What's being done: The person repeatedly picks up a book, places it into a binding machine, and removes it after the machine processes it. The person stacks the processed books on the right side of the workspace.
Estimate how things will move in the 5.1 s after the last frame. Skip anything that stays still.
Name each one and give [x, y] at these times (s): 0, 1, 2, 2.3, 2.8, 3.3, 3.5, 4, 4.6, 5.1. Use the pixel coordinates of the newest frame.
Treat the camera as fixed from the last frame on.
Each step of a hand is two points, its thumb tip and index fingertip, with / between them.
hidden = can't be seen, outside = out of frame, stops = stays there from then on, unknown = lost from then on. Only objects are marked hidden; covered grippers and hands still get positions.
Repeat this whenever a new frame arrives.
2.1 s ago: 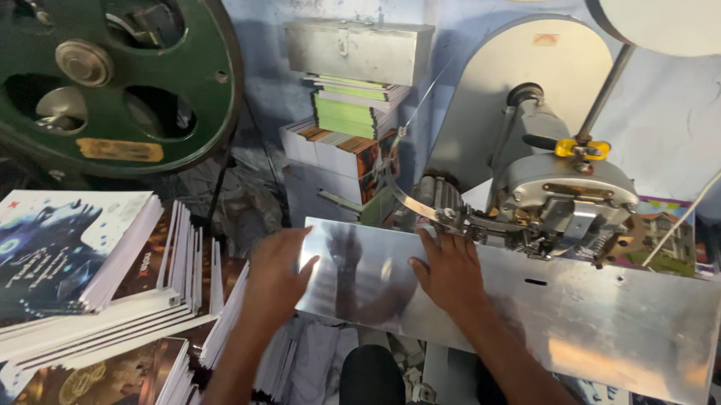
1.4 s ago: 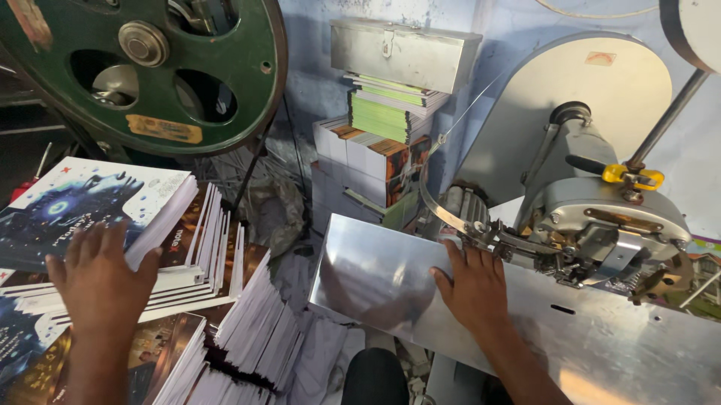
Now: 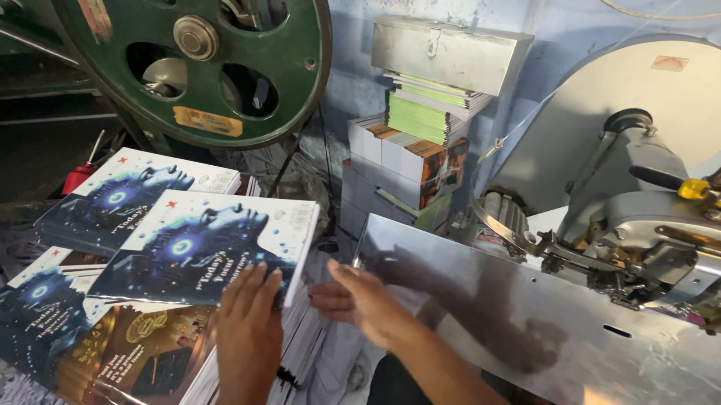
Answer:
blue and white notebook with face cover: [208, 247] [383, 288] [464, 321] [471, 320] [460, 320] [446, 309] [432, 310] [373, 279] [368, 264] [404, 264]
left hand: [272, 300]/[274, 272] [349, 249]/[343, 209] [441, 271]/[460, 247] [450, 273]/[465, 256] [414, 257]/[405, 235] [358, 298]/[360, 285] [345, 320]/[351, 294] [306, 310]/[310, 282] [266, 293]/[270, 269] [313, 206]/[330, 221]
right hand: [337, 264]/[326, 274] [446, 314]/[432, 292] [526, 362]/[512, 337] [531, 364]/[519, 340] [524, 365]/[516, 341] [525, 356]/[510, 330] [512, 353]/[497, 327] [492, 355]/[498, 325] [449, 346]/[436, 336] [470, 296]/[457, 283]

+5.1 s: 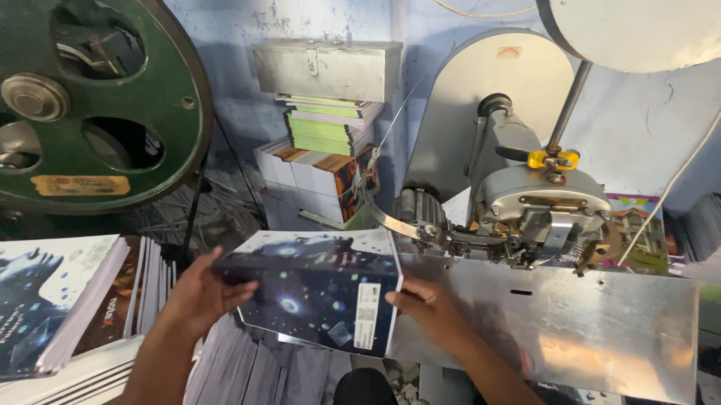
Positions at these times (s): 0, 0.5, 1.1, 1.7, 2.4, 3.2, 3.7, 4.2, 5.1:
blue and white notebook with face cover: [313, 287] [345, 299] [360, 306] [384, 308] [427, 314] [464, 317] [465, 318] [468, 317] [517, 323]
left hand: [217, 249]/[243, 259] [281, 253]/[285, 250] [298, 258]/[295, 257] [322, 262]/[317, 234] [361, 267]/[355, 238] [392, 273]/[392, 243] [393, 274]/[392, 242] [397, 274]/[399, 254] [445, 279]/[449, 260]
right hand: [390, 297]/[377, 288] [415, 278]/[410, 276] [429, 275]/[432, 284] [455, 276]/[461, 290] [501, 280]/[502, 292] [536, 287]/[557, 262] [542, 294]/[545, 263] [542, 291]/[544, 258] [551, 295]/[563, 259]

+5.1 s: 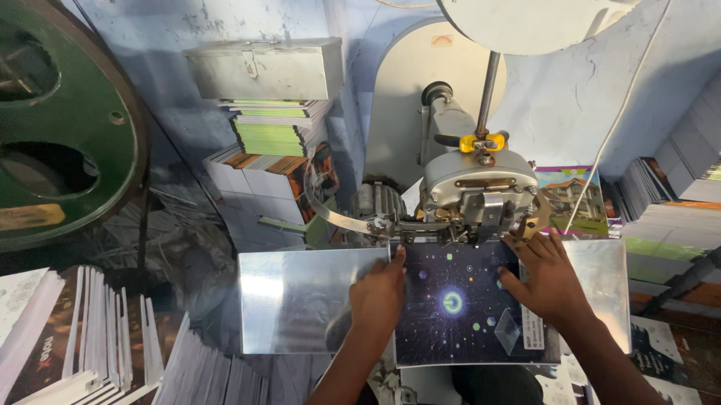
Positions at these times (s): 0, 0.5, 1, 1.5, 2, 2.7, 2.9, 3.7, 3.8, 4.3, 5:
blue and white notebook with face cover: [473, 304] [479, 303] [511, 301] [524, 302] [528, 303] [566, 308] [598, 301] outside outside [701, 277] outside
left hand: [402, 271]/[404, 252] [408, 273]/[408, 251] [439, 282]/[445, 260] [450, 284]/[456, 260] [453, 286]/[458, 261] [496, 322]/[485, 262] [527, 333]/[511, 279] outside/[718, 298] outside [640, 289]/[645, 288] [655, 307]/[645, 302]
right hand: [501, 273]/[509, 236] [504, 274]/[512, 236] [489, 266]/[496, 237] [502, 268]/[508, 240] [503, 267]/[516, 245] [558, 289]/[553, 229] [587, 283]/[591, 230] outside [690, 342]/[703, 293] [708, 365]/outside outside

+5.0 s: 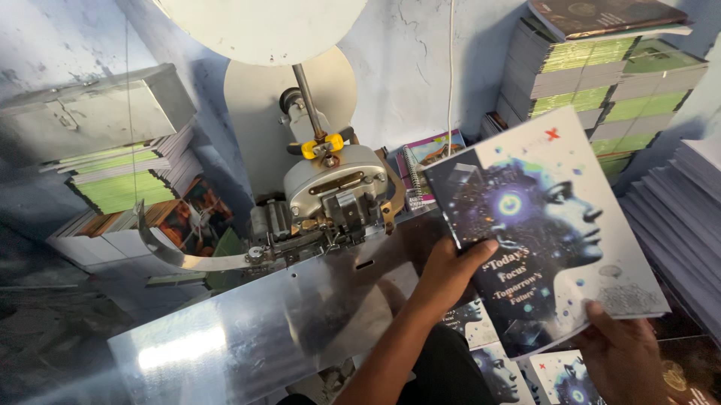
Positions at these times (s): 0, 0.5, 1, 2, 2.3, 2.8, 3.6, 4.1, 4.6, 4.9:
blue and white notebook with face cover: [543, 231] [590, 273] [551, 263] [540, 320] [540, 320] [540, 320] [540, 320] [540, 320] hidden hidden
left hand: [492, 246]/[489, 242] [462, 275]/[440, 246] [457, 278]/[436, 248] [458, 286]/[440, 251] [448, 291]/[438, 260] [367, 305]/[360, 278] [273, 341]/[265, 317] [238, 374]/[223, 349] outside/[69, 402] outside
right hand: [595, 304]/[592, 290] [632, 341]/[636, 318] [580, 309]/[577, 304] [484, 249]/[502, 219] [451, 261]/[453, 228] [435, 278]/[432, 247] [329, 296]/[314, 275] [270, 317]/[250, 281] [261, 321]/[242, 281] [262, 322]/[243, 283]

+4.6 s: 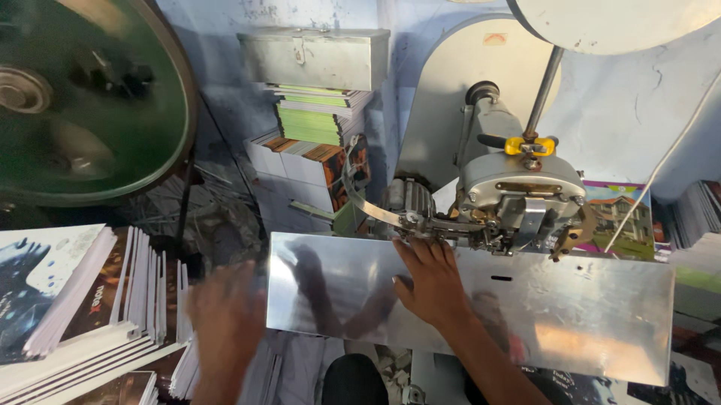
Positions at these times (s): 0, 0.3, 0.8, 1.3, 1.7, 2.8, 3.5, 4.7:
blue and white notebook with face cover: [25, 287] [25, 287] [13, 285] [17, 299] [35, 313] [110, 320] [289, 306] [346, 310]
left hand: [260, 296]/[247, 265] [161, 302]/[128, 268] [81, 327]/[30, 316] [68, 354]/[70, 327] [138, 344]/[134, 323] [245, 386]/[243, 363] [269, 270]/[260, 237] [277, 271]/[269, 257]
right hand: [396, 280]/[398, 238] [397, 282]/[399, 240] [396, 280]/[398, 238] [398, 281]/[400, 239] [382, 284]/[394, 245] [242, 325]/[237, 307] [376, 312]/[365, 294] [419, 321]/[409, 304]

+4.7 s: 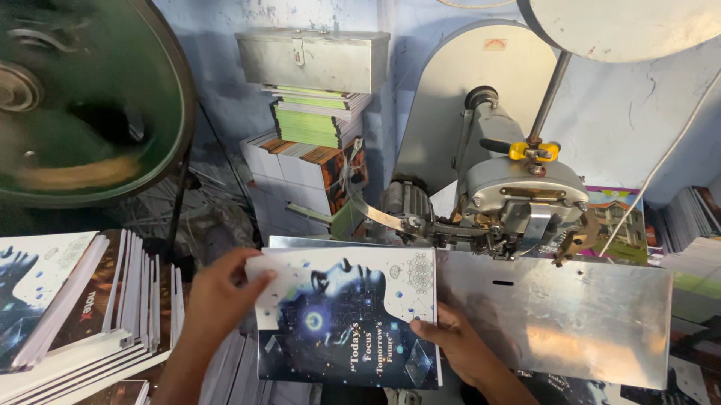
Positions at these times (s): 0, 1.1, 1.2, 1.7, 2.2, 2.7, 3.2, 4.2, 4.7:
blue and white notebook with face cover: [347, 317] [271, 304] [270, 306] [255, 279] [301, 285] [335, 296] [363, 304] [432, 305] [446, 304]
left hand: [272, 274]/[263, 260] [201, 350]/[205, 327] [196, 349]/[204, 329] [143, 295]/[172, 302] [206, 241]/[226, 246] [276, 252]/[273, 253] [305, 254]/[293, 260] [368, 259]/[351, 264] [383, 261]/[365, 263]
right hand: [415, 324]/[405, 307] [380, 337]/[360, 316] [375, 349]/[357, 327] [345, 332]/[336, 331] [380, 276]/[372, 274] [403, 269]/[406, 278] [433, 270]/[437, 282] [501, 273]/[508, 282] [515, 278]/[538, 246]

